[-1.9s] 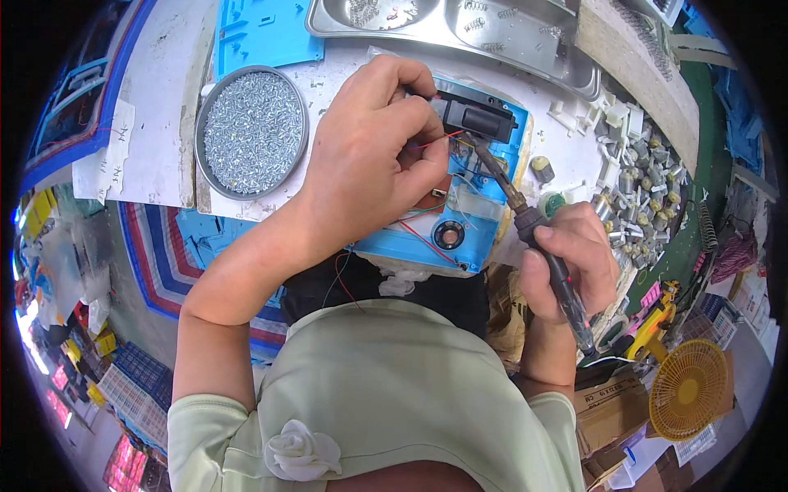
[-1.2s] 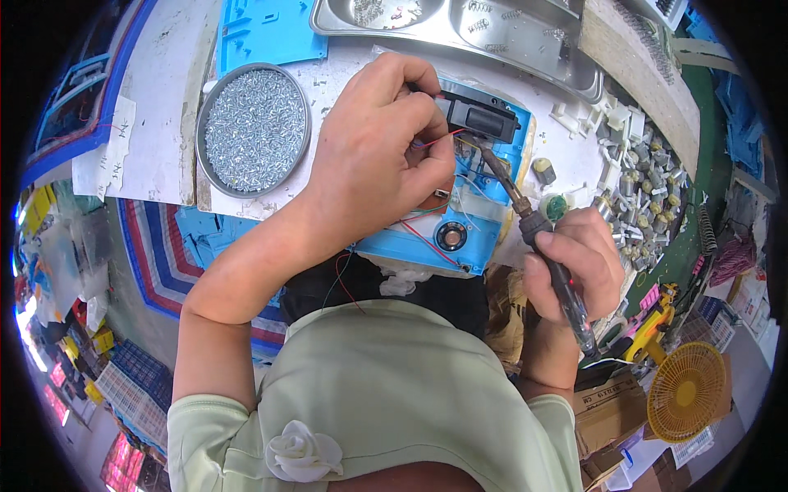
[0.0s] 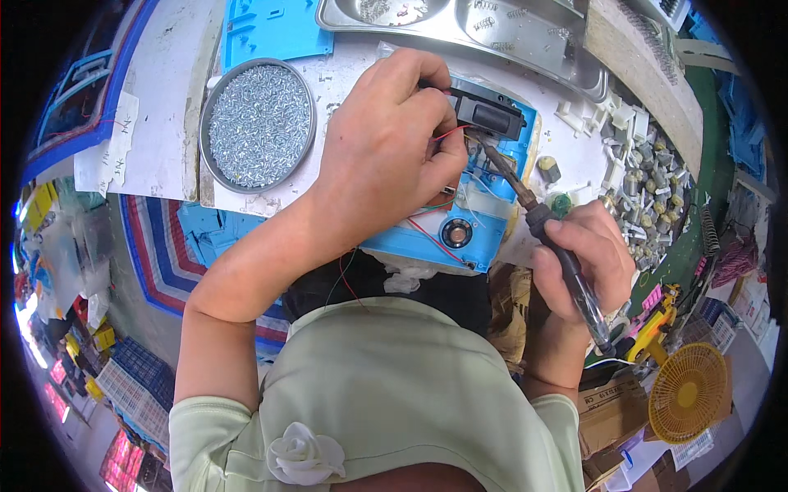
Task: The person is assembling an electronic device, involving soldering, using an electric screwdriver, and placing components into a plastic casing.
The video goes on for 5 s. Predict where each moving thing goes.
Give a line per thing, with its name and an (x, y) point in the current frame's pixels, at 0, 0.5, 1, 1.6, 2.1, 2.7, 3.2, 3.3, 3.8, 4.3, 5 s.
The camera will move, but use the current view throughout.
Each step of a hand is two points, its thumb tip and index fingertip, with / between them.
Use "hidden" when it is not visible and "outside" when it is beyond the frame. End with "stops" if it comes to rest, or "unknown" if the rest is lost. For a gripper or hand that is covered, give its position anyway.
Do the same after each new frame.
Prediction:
soldering iron: (540, 221) (556, 232) (586, 242) (587, 252) (586, 255) (536, 276) (536, 275) (532, 272) (527, 273) (561, 276) (571, 275)
left hand: (447, 134)/(441, 126) (444, 134)/(436, 123) (435, 226)/(463, 216) (436, 209)/(462, 201) (458, 198)/(464, 188) (438, 211)/(448, 203) (440, 213)/(453, 203) (440, 214)/(457, 204) (439, 215)/(456, 205) (451, 202)/(463, 195) (458, 177)/(482, 174)
right hand: (531, 241)/(554, 220) (545, 252)/(571, 234) (574, 257)/(604, 242) (576, 264)/(603, 253) (575, 271)/(603, 257) (539, 291)/(551, 269) (538, 290)/(550, 268) (536, 287)/(547, 268) (528, 286)/(542, 266) (563, 294)/(578, 266) (574, 294)/(589, 268)

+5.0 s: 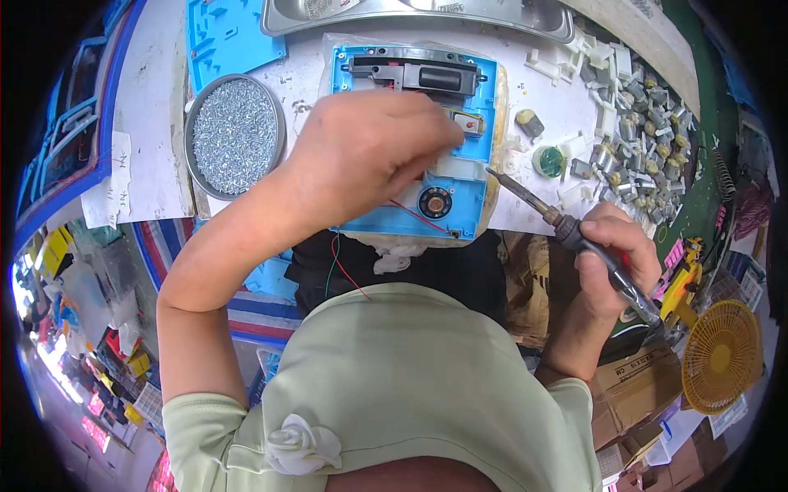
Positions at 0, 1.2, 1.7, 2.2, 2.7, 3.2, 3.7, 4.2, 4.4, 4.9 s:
soldering iron: (570, 232) (527, 238) (520, 235) (521, 236) (520, 234) (543, 243) (546, 244) (564, 248) (568, 236) (570, 235)
left hand: (426, 146)/(448, 138) (419, 196)/(416, 182) (418, 203)/(417, 185) (421, 202)/(421, 184) (422, 202)/(420, 184) (420, 201)/(423, 182) (419, 202)/(421, 183) (363, 155)/(386, 135) (346, 131)/(348, 114) (374, 113)/(383, 93)
right hand: (577, 254)/(590, 223) (530, 256)/(541, 229) (524, 252)/(536, 225) (527, 250)/(535, 223) (525, 251)/(534, 223) (547, 260)/(560, 230) (550, 261)/(564, 230) (567, 269)/(586, 236) (573, 261)/(587, 225) (576, 258)/(588, 224)

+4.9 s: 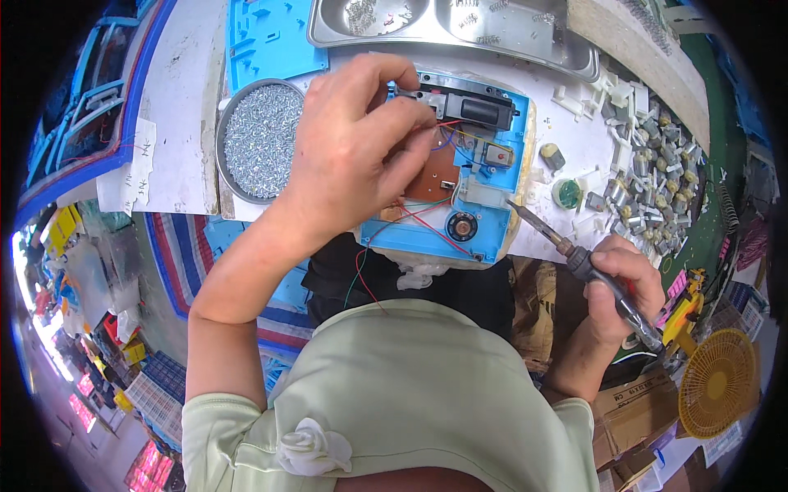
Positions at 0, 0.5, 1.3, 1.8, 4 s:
soldering iron: (582, 263) (593, 273) (603, 270) (606, 272) (731, 228)
left hand: (412, 136)/(424, 118) (452, 150)/(457, 138) (467, 148)/(476, 135) (460, 158)/(476, 140) (429, 259)/(432, 218)
right hand: (587, 285)/(600, 254) (585, 289)/(599, 260) (591, 285)/(604, 258) (596, 287)/(607, 258) (575, 214)/(584, 201)

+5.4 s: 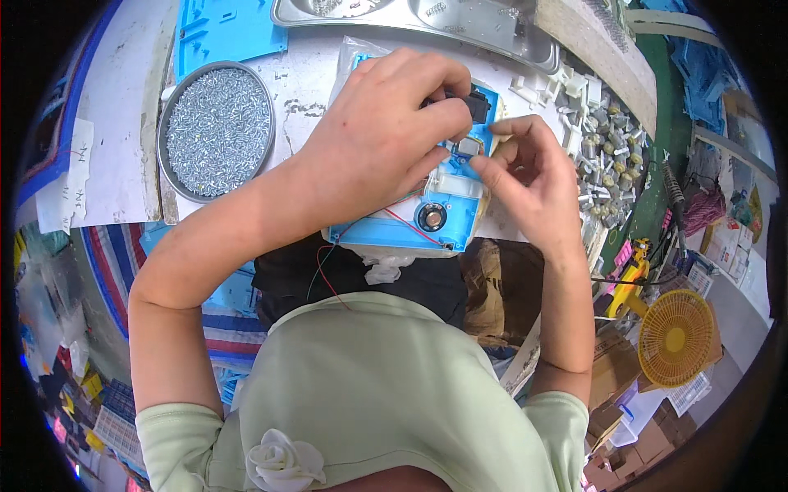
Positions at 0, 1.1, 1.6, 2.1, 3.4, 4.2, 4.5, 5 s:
blue plastic back cover: hidden hidden hidden hidden (588, 22) (461, 153) (434, 148) (415, 159)
right hand: (474, 157)/(489, 149) outside outside unknown

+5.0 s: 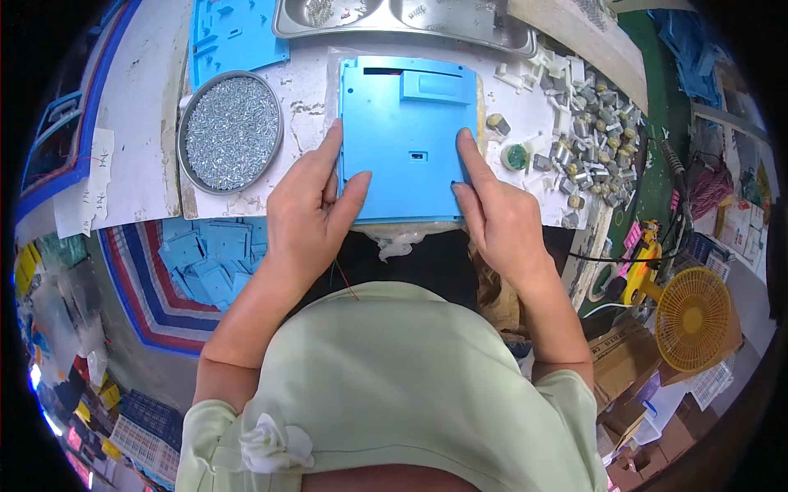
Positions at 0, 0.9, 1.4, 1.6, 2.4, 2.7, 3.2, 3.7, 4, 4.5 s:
left hand: (360, 179)/(336, 123) (346, 215)/(342, 121) (240, 138)/(232, 139) (229, 138)/(216, 145) (303, 134)/(298, 135) (347, 126)/(348, 126) (401, 155)/(400, 160) (332, 95)/(334, 86) (328, 103)/(336, 91) (446, 145)/(455, 127)
right hand: (459, 189)/(462, 135) (450, 212)/(450, 135) (296, 136)/(284, 121) (276, 111)/(279, 105) (494, 71)/(493, 76) (454, 90)/(465, 72) (432, 158)/(439, 139) (488, 63)/(493, 55) (477, 64)/(481, 55) (473, 54)/(481, 42)

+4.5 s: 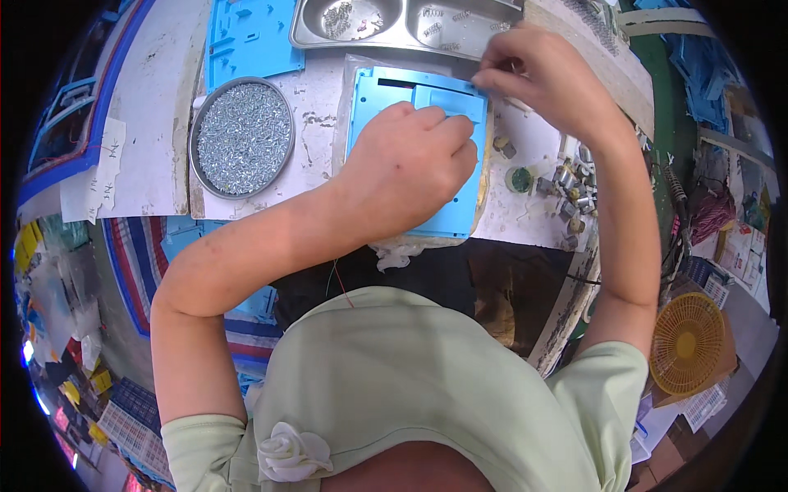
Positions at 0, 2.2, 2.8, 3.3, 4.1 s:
grey electric screwdriver: hidden hidden (619, 229) (637, 260) (654, 254)
left hand: (452, 169)/(463, 151) (248, 145)/(248, 139) (345, 195)/(344, 192) (435, 177)/(444, 164) (442, 165)/(460, 144)

